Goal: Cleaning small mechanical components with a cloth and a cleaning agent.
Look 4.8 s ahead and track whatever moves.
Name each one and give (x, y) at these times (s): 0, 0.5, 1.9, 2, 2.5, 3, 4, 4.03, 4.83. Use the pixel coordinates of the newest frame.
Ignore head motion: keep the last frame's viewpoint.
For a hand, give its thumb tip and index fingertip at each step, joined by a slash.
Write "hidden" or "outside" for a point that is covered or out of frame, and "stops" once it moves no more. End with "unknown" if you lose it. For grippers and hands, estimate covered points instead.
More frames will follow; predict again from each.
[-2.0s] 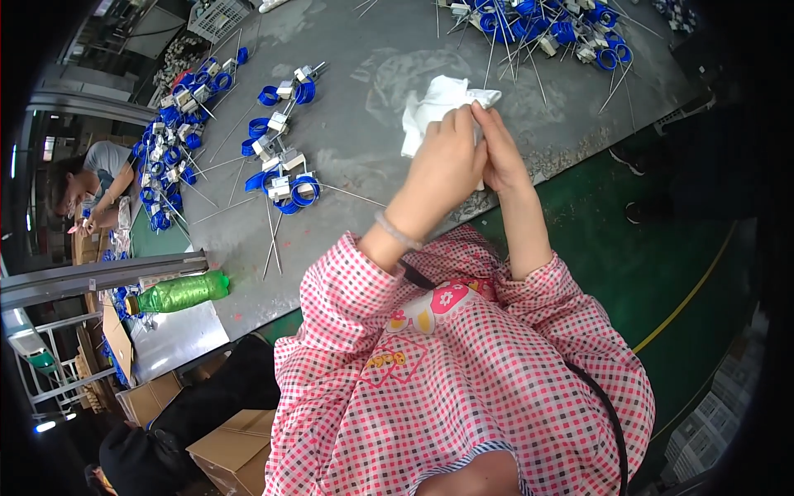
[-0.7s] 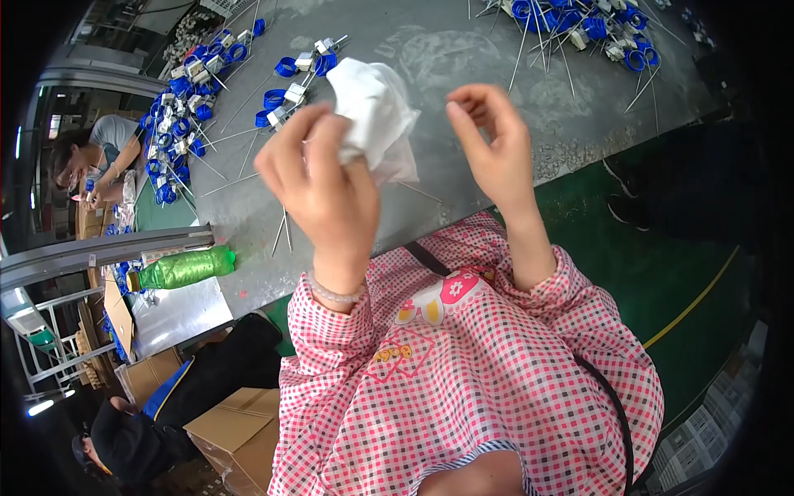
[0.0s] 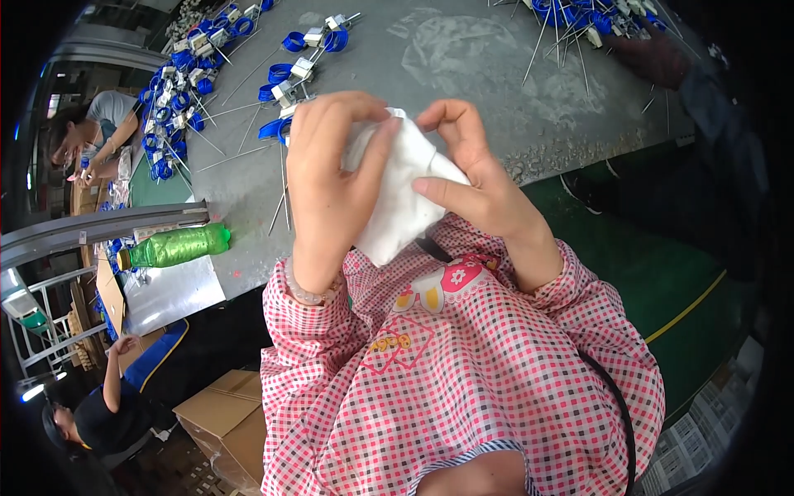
white cloth: (397, 186) (414, 187) (486, 133) (479, 135) (484, 137) (442, 119) (470, 120) stops
roll of printed labels: hidden hidden hidden hidden outside outside outside outside (354, 117)
thermostat with blue coil: (336, 29) (336, 29) (336, 29) (303, 39) (286, 60) (270, 82) hidden hidden (271, 84)
left hand: (381, 127)/(372, 109) (393, 153)/(365, 103) (281, 74)/(274, 65) (304, 46)/(297, 36) (283, 79)/(276, 64) (268, 81)/(268, 76) outside outside (364, 161)/(344, 125)
right hand: (427, 176)/(424, 117) (430, 157)/(432, 99) (518, 114)/(492, 103) (514, 114)/(487, 103) (515, 115)/(489, 105) (461, 91)/(471, 68) (343, 133)/(351, 138) (344, 131)/(350, 134) (389, 88)/(386, 79)

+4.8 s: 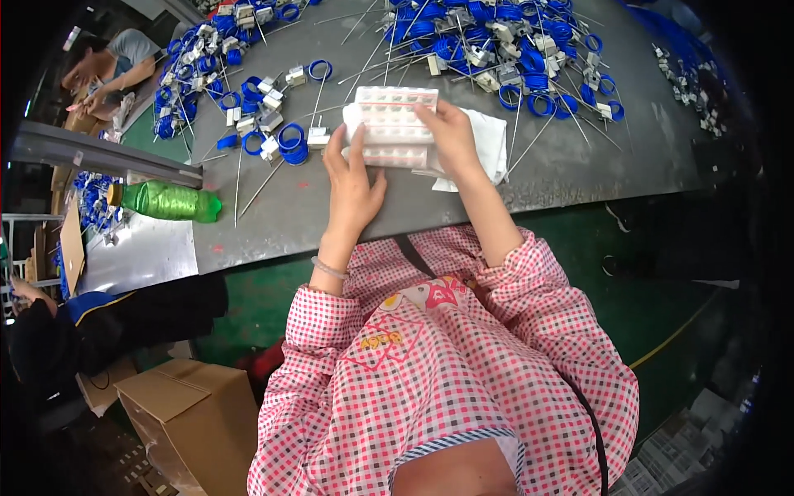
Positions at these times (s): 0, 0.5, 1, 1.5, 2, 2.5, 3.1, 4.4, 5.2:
white cloth: (481, 146) (481, 146) (481, 146) (481, 146) (481, 146) (481, 146) (481, 146) (481, 146) (454, 166)
roll of printed labels: (393, 124) (397, 128) (415, 149) (437, 159) (387, 159) (383, 171) (375, 170) (401, 163) outside
left hand: (375, 170)/(369, 131) (384, 134)/(362, 114) (408, 125)/(403, 100) (400, 183)/(412, 164) (392, 173)/(347, 140) (365, 170)/(357, 162) (345, 162)/(345, 156) (370, 171)/(354, 157) outside
right hand: (415, 110)/(412, 101) (425, 125)/(435, 105) (438, 134)/(442, 70) (465, 120)/(460, 114) (441, 147)/(444, 130) (414, 152)/(407, 139) (419, 148)/(415, 138) (452, 156)/(464, 130) (482, 172)/(488, 145)

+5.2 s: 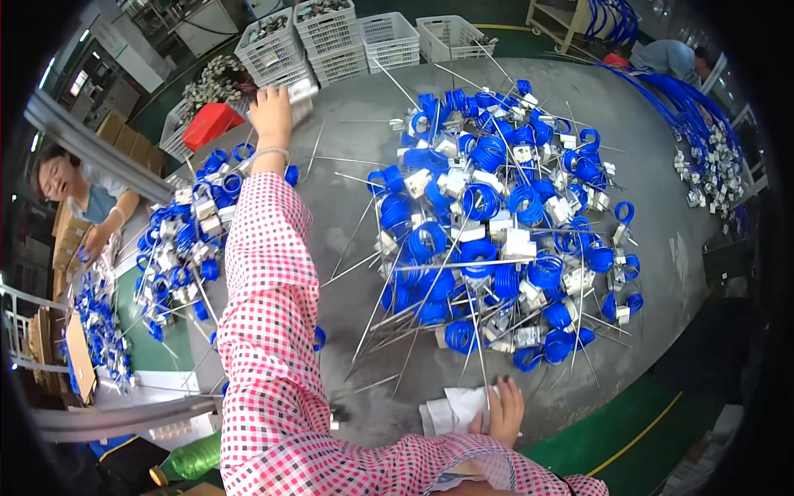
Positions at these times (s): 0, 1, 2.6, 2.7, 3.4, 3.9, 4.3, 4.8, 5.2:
white cloth: (457, 412) (454, 442) outside outside outside outside (415, 495) (437, 430) (492, 367)
roll of printed labels: (298, 97) (292, 140) stops
green plastic bottle: (191, 460) (191, 460) (368, 471) (368, 470) (371, 484) (361, 484) (371, 487) (232, 486) (194, 451)
left hand: (283, 102)/(281, 88) (239, 468)/(206, 481) (320, 474)/(355, 471) (321, 473)/(356, 470) (323, 486)/(357, 484) (338, 482)/(352, 473) (365, 485)/(342, 473) (258, 465)/(220, 470) (209, 439)/(191, 453)
right hand: (483, 413)/(491, 388) (489, 408)/(477, 386) (520, 462)/(485, 429) (525, 461)/(490, 428) (540, 465)/(511, 429) (521, 464)/(485, 435) (501, 445)/(458, 424) (525, 397)/(482, 372) (564, 357)/(534, 326)

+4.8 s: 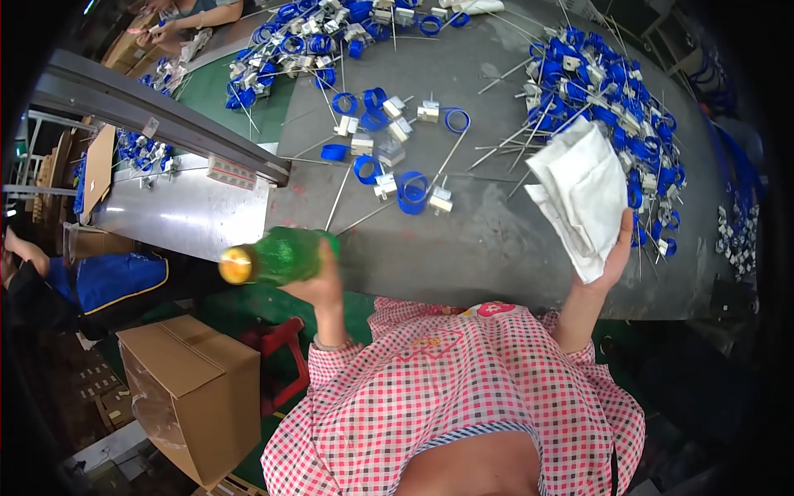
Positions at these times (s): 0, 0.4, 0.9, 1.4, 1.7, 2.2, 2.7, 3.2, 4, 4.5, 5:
white cloth: (581, 196) (612, 182) (632, 199) (654, 255) (646, 264) (633, 278) (621, 291) (602, 267) (568, 277) (556, 275) (578, 282)
green plastic bottle: (283, 257) (238, 220) (243, 227) (253, 212) stops
thermostat with blue coil: hidden hidden hidden hidden (560, 160) (556, 213) (554, 279) (546, 292) (539, 300) (506, 300) (509, 266)
left hand: (328, 238)/(270, 239) (265, 207)/(225, 228) (284, 221)/(244, 236) (513, 193)/(526, 172) (553, 178)/(557, 147) (554, 230)/(554, 204) (547, 304)/(551, 260) (553, 325)/(528, 279) (538, 324)/(524, 286) (532, 316)/(513, 280) (511, 290)/(497, 254)
right hand: (626, 214)/(602, 181) (645, 208)/(630, 175) (662, 229)/(649, 195) (672, 296)/(673, 257) unknown

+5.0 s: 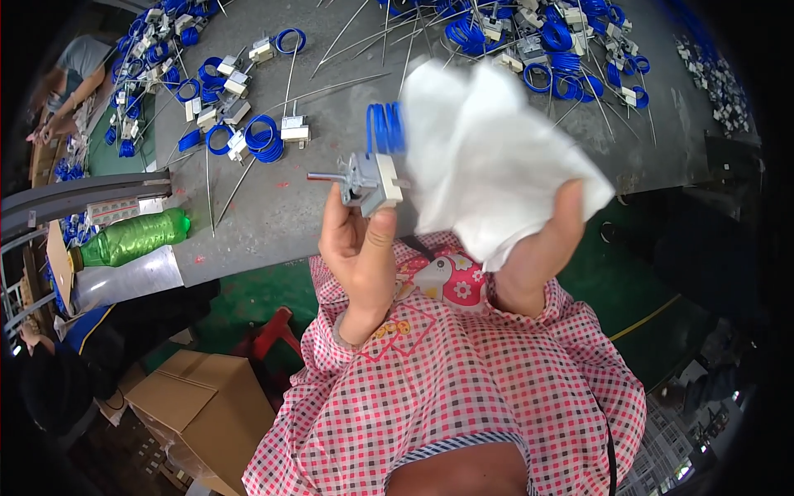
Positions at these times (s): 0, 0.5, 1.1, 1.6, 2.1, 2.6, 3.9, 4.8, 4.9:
white cloth: (494, 159) (402, 169) (405, 192) (559, 118) (447, 160) (410, 133) (498, 149) (481, 209) (479, 212)
thermostat with blue coil: (375, 174) (336, 191) (320, 128) (425, 150) (366, 133) (335, 129) (358, 225) (421, 216) (419, 228)
left hand: (386, 205)/(355, 165) (370, 215)/(345, 173) (350, 177)/(313, 138) (426, 184)/(365, 108) (387, 162)/(332, 114) (401, 179)/(341, 129) (390, 231)/(318, 203) (408, 234)/(427, 190) (395, 237)/(417, 202)
right hand: (567, 186)/(509, 141) (410, 251)/(400, 201) (480, 238)/(456, 197) (569, 184)/(579, 106) (490, 198)/(479, 159) (401, 240)/(403, 159) (568, 144)/(524, 118) (488, 184)/(465, 147) (481, 202)/(464, 161)

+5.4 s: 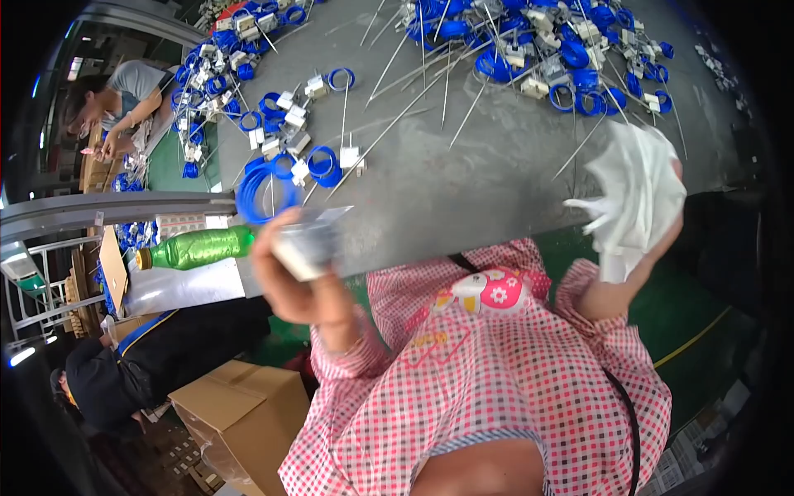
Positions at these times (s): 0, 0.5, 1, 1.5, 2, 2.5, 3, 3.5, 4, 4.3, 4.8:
white cloth: (633, 198) (575, 173) (487, 157) (473, 155) (510, 158) (474, 154) (466, 169) (501, 133) (529, 129) (528, 126) (422, 198)
thermostat with blue coil: (301, 238) (342, 205) (393, 195) (374, 220) (270, 141) (299, 172) stops
left hand: (347, 251)/(303, 216) (275, 199)/(335, 182) (408, 214)/(372, 172) (362, 235)/(335, 191) (275, 131)/(262, 139) (433, 170)/(421, 144) (465, 127)/(429, 73) (418, 137)/(408, 119) (426, 134)/(411, 116) (385, 104)/(379, 91) (367, 137)/(383, 126)
right hand: (654, 181)/(626, 145) (629, 145)/(601, 108) (517, 136)/(499, 103) (510, 125)/(504, 113) (604, 151)/(557, 111) (552, 149)/(495, 116) (482, 161)/(476, 79) (591, 39)/(573, 17) (668, 16)/outside (663, 26)/outside (450, 258)/(444, 237)

